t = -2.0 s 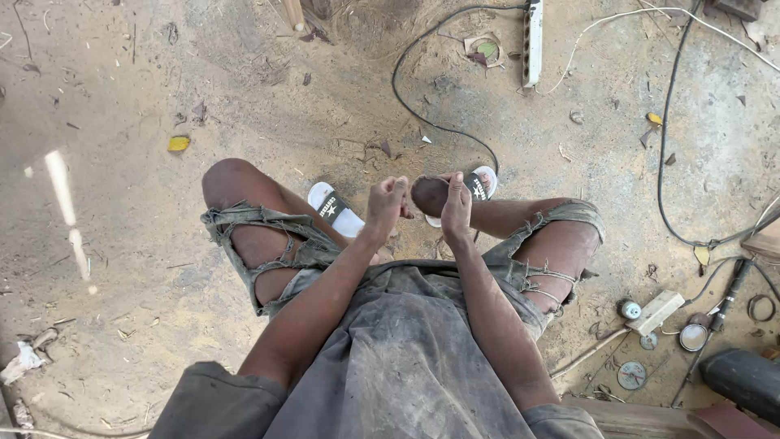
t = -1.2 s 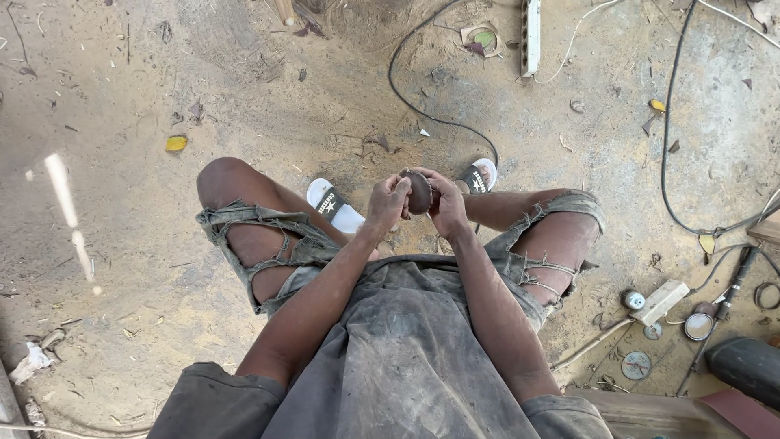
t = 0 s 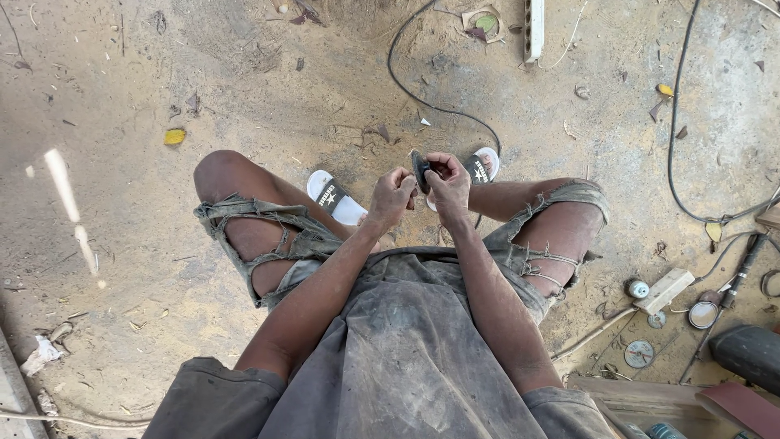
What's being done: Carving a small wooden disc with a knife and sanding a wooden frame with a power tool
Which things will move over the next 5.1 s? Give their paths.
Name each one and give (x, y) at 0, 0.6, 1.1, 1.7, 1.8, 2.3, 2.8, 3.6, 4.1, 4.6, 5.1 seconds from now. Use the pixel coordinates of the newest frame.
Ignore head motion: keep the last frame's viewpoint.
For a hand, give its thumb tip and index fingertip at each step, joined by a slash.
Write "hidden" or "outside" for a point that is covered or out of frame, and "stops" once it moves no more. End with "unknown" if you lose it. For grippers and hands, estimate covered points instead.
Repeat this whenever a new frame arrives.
left hand: (412, 182)/(417, 188) (414, 190)/(415, 196) (426, 195)/(424, 192) (426, 194)/(425, 191) (425, 192)/(424, 191) (428, 193)/(428, 191) (427, 195)/(426, 192) (437, 196)/(436, 195) (434, 197)/(427, 192) (432, 193)/(432, 194) (390, 163)/(395, 174)
right hand: (426, 177)/(429, 159) (423, 165)/(421, 161) (441, 153)/(430, 154) (431, 156)/(431, 151) (431, 157)/(433, 150) (434, 156)/(429, 152) (430, 159)/(429, 153) (431, 166)/(418, 154) (444, 154)/(426, 151) (437, 154)/(415, 160) (453, 153)/(420, 158)

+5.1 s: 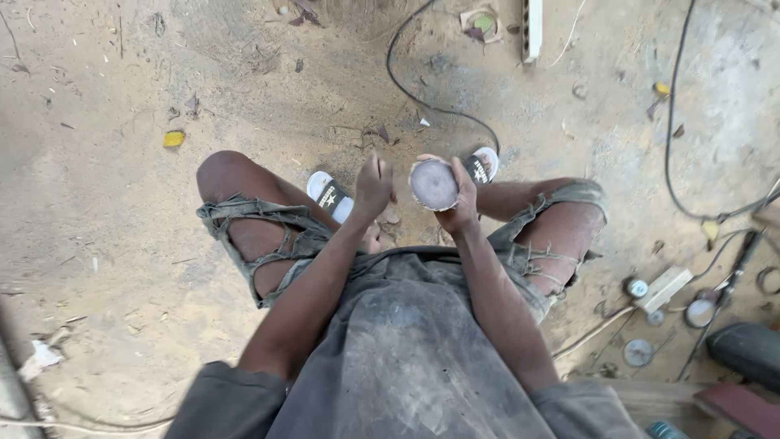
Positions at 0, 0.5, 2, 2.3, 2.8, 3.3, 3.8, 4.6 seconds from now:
round sanding pad: (434, 184) (437, 173) hidden hidden hidden hidden hidden (400, 266)
left hand: (392, 165)/(396, 176) (413, 173)/(413, 177) (420, 190)/(427, 188) (423, 206)/(414, 199) (426, 212)/(418, 208) (432, 216)/(425, 210) (402, 241)/(394, 232) (414, 307)/(406, 307)
right hand: (455, 157)/(422, 161) (474, 150)/(442, 150) (442, 170)/(423, 171) (443, 178)/(426, 186) (437, 175)/(423, 171) (449, 172)/(431, 171) (431, 194)/(400, 210) (400, 261)/(374, 246)

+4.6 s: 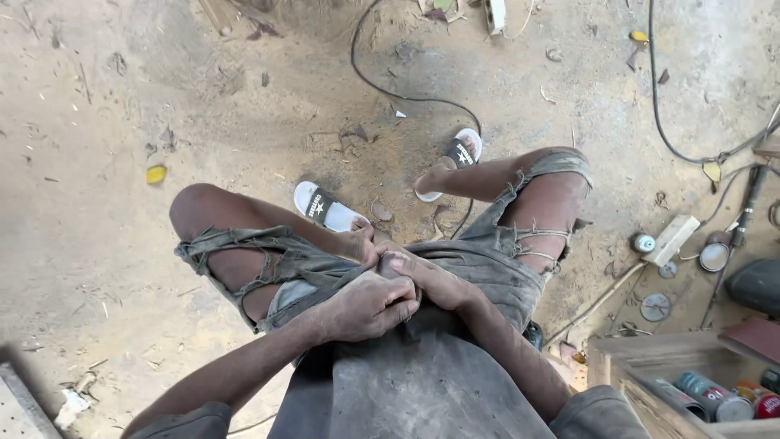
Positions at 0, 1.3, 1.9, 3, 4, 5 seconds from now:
round sanding pad: (392, 268) (395, 223) (394, 228) (393, 215) (400, 215) (405, 214)
left hand: (413, 307)/(406, 308) (398, 235)/(395, 239) (403, 240)/(400, 249) (399, 231)/(394, 239) (407, 243)/(402, 238) (416, 245)/(404, 236)
right hand: (390, 264)/(364, 253) (401, 230)/(394, 197) (408, 239)/(389, 204) (403, 234)/(392, 188) (408, 202)/(393, 193) (413, 210)/(399, 192)

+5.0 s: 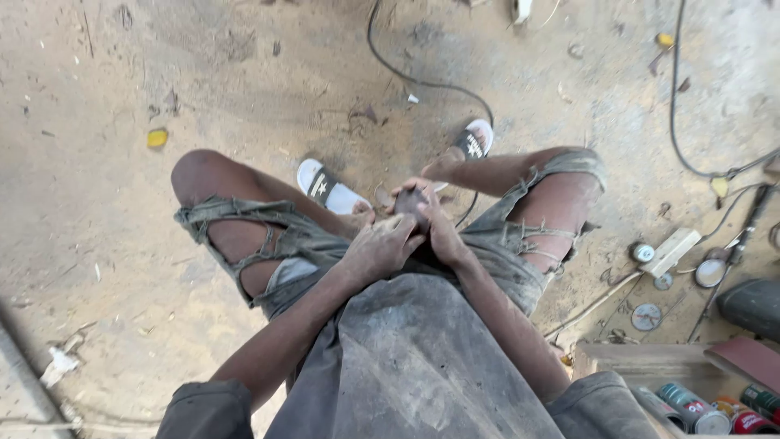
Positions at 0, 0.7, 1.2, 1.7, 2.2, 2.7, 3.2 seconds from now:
round sanding pad: (412, 207) (407, 225) (410, 214) (407, 242) (399, 255) (442, 242) (413, 218)
left hand: (420, 239)/(409, 230) (415, 255)/(409, 248) (423, 247)/(411, 241) (416, 273)/(406, 276) (412, 289)/(404, 294) (378, 230)/(374, 243) (404, 243)/(392, 235)
right hand: (422, 204)/(408, 185) (413, 214)/(402, 225) (429, 197)/(412, 207) (417, 234)/(393, 227) (407, 259)/(383, 250) (451, 241)/(459, 210) (421, 200)/(413, 177)

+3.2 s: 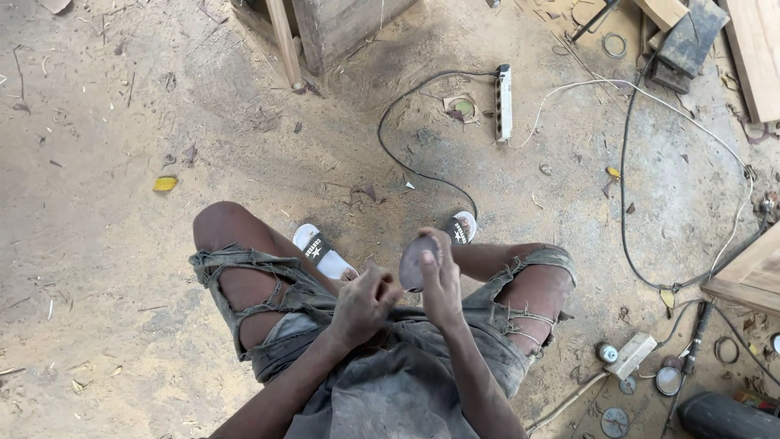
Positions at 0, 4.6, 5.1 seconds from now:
left hand: (403, 289)/(391, 283) outside unknown

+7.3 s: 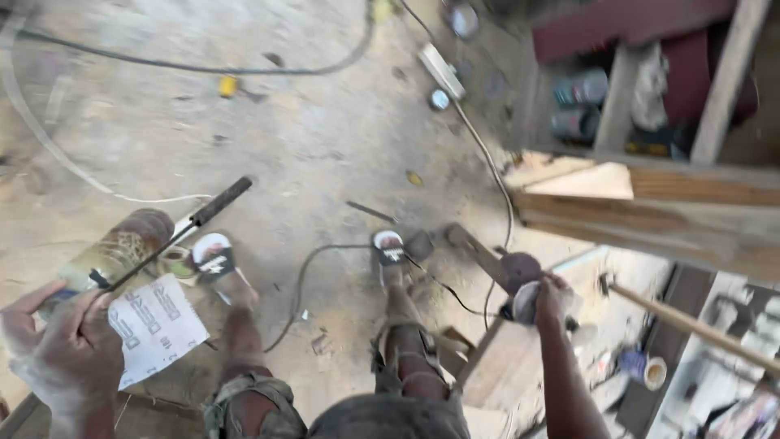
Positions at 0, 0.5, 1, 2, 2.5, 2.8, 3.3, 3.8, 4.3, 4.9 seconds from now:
round sanding pad: (528, 302) (560, 368) outside hidden hidden hidden outside outside outside outside
long dark knife: (177, 238) (488, 312) (515, 323) (425, 398) (414, 384) (412, 403) outside outside outside outside
white-backed sandpaper sheet: (154, 329) (455, 383) (499, 397) outside (405, 426) outside outside outside outside outside
plastic glue bottle: (116, 252) (465, 314) (496, 331) hidden hidden hidden hidden hidden hidden hidden
dark maroon abrasive disc with hole: (518, 272) (530, 339) hidden hidden hidden hidden outside outside hidden hidden
left hand: (98, 297)/(95, 307) (443, 343)/(432, 339) (486, 364)/(478, 360) (397, 422)/(395, 415) (390, 409)/(387, 401) (391, 422)/(391, 414) outside outside outside outside
right hand: (542, 281)/(541, 275) (560, 339)/(552, 340) (590, 422)/(602, 414) (603, 414)/(598, 388) unknown

